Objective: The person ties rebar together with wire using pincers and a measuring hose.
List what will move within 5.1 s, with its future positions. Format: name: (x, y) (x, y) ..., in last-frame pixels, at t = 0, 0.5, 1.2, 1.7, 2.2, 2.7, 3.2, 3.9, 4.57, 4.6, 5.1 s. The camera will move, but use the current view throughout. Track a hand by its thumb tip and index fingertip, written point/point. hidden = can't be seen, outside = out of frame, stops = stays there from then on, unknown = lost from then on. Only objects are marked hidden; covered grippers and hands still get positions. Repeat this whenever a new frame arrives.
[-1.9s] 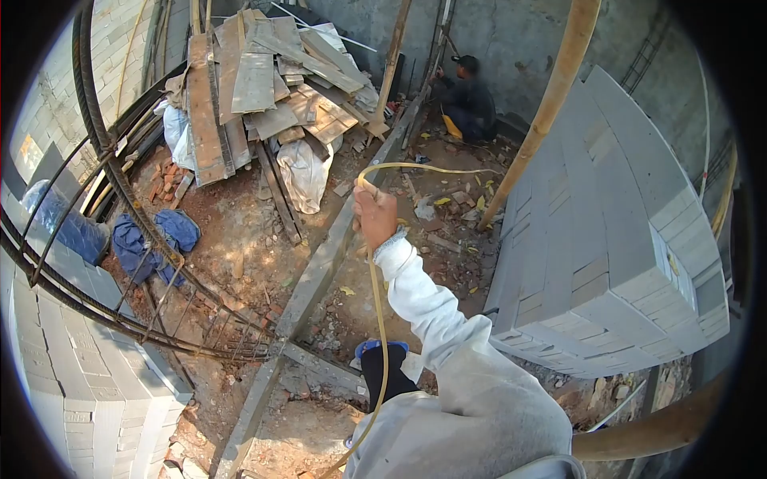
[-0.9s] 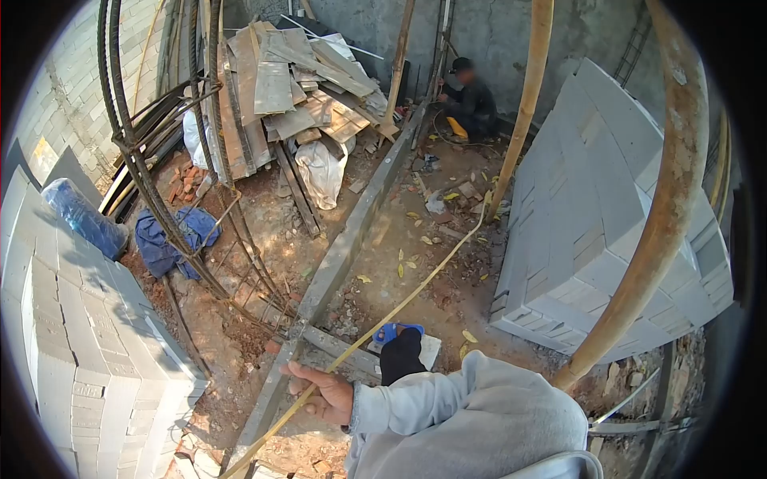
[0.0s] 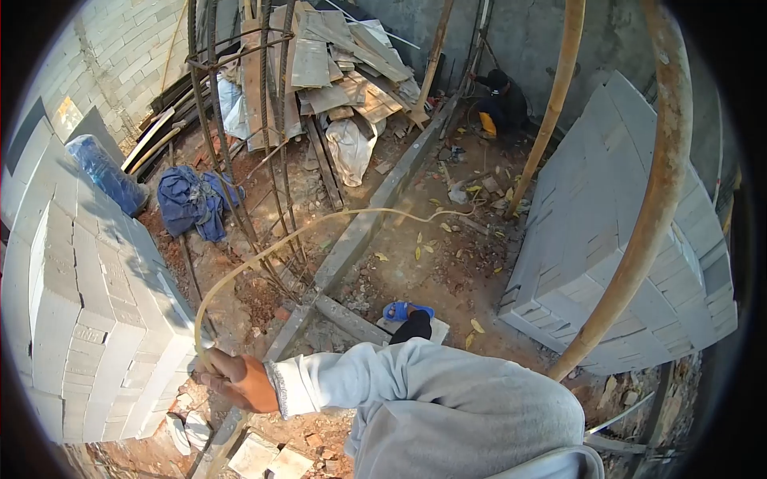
yellowish translucent measuring hose: (246, 266) (197, 463) hidden hidden hidden hidden hidden hidden hidden hidden hidden

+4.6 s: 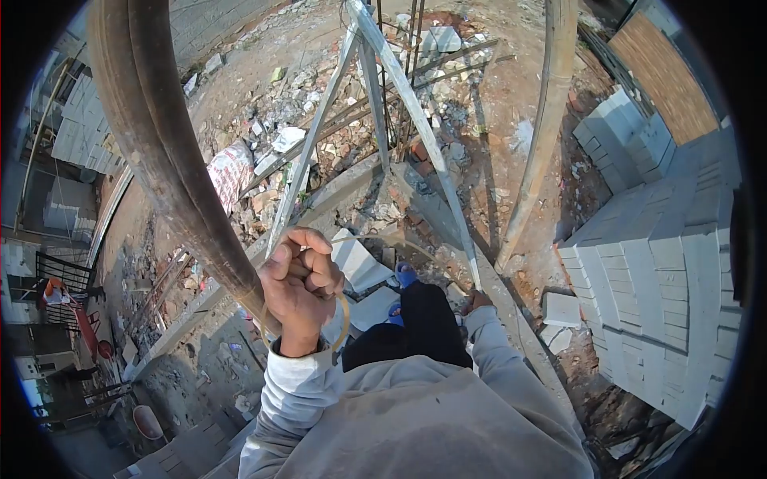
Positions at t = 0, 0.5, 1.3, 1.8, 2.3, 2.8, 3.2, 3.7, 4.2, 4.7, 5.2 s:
yellowish translucent measuring hose: (366, 237) (365, 200) (362, 149) (358, 143) (360, 148) (368, 151) (368, 152) (373, 136) (372, 134) (374, 130) (374, 128)
left hand: (271, 246)/(320, 247) (318, 127)/(339, 139) (341, 117)/(350, 125) (338, 125)/(346, 130) (356, 110)/(362, 117) (359, 112)/(365, 115) (362, 112)/(367, 115) (367, 111)/(372, 113) (365, 118)/(370, 119) (369, 118)/(369, 112) (369, 116)/(368, 108)
right hand: (472, 288)/(471, 296) (416, 246)/(423, 248) (361, 168)/(356, 165) (354, 156)/(357, 152) (366, 132)/(370, 128) (373, 126)/(376, 123) (372, 132)/(378, 128) stops

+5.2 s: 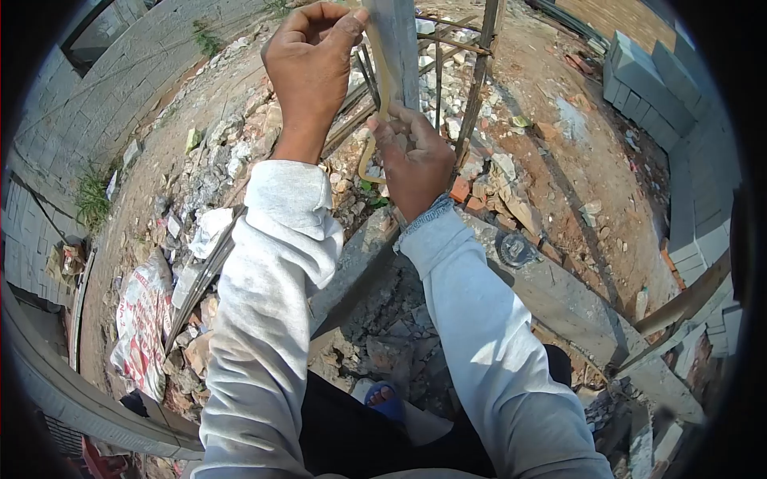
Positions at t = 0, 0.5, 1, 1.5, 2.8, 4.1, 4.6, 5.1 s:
yellowish translucent measuring hose: (382, 78) (410, 236) (363, 50) (372, 46) (367, 57) (370, 69) (370, 63) (376, 60)
left hand: (354, 19)/(341, 3) (389, 64)/(345, 28) (384, 64)/(348, 45) (378, 86)/(376, 70) (374, 99)/(373, 76) (370, 88)/(367, 73) (369, 88)/(371, 79) (377, 91)/(376, 78)
right hand: (373, 124)/(388, 110) (386, 53)/(382, 39) (350, 2)/outside outside outside unknown

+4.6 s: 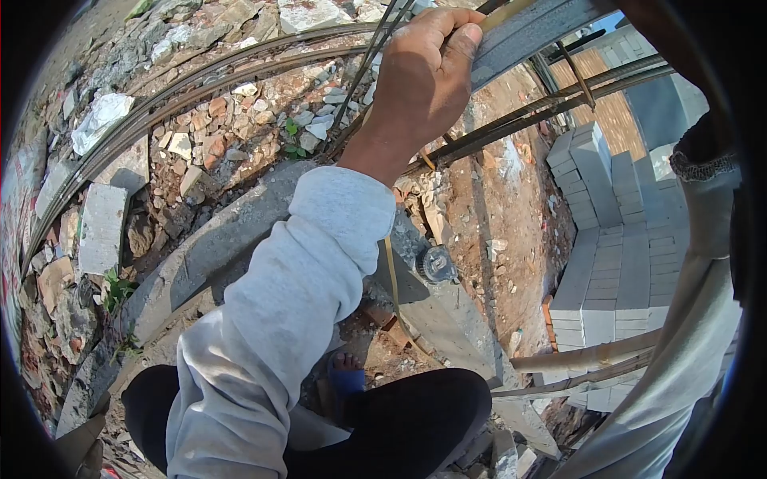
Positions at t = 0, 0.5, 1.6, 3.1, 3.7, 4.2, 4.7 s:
yellowish translucent measuring hose: (501, 14) (499, 17) (379, 124) (376, 134) (371, 136) stops
left hand: (474, 33)/(476, 26) (469, 41)/(472, 29) (497, 64)/(486, 29) (502, 81)/(477, 36) (503, 78)/(463, 27) (503, 76)/(463, 24) (488, 85)/(449, 30)

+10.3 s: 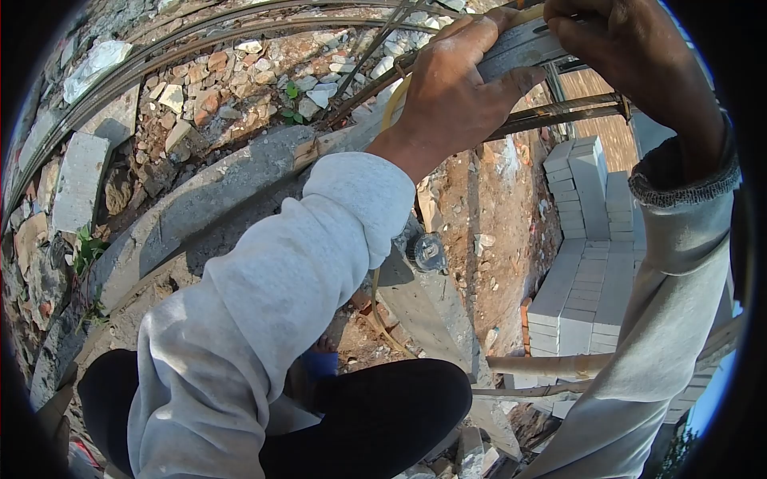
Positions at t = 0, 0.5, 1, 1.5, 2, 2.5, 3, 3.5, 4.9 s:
left hand: (536, 70)/(500, 11) (536, 71)/(508, 13) (537, 70)/(505, 12) (536, 70)/(506, 13) (538, 71)/(510, 11) (536, 70)/(511, 11) (535, 72)/(512, 15) (537, 70)/(506, 10) (531, 75)/(535, 45)

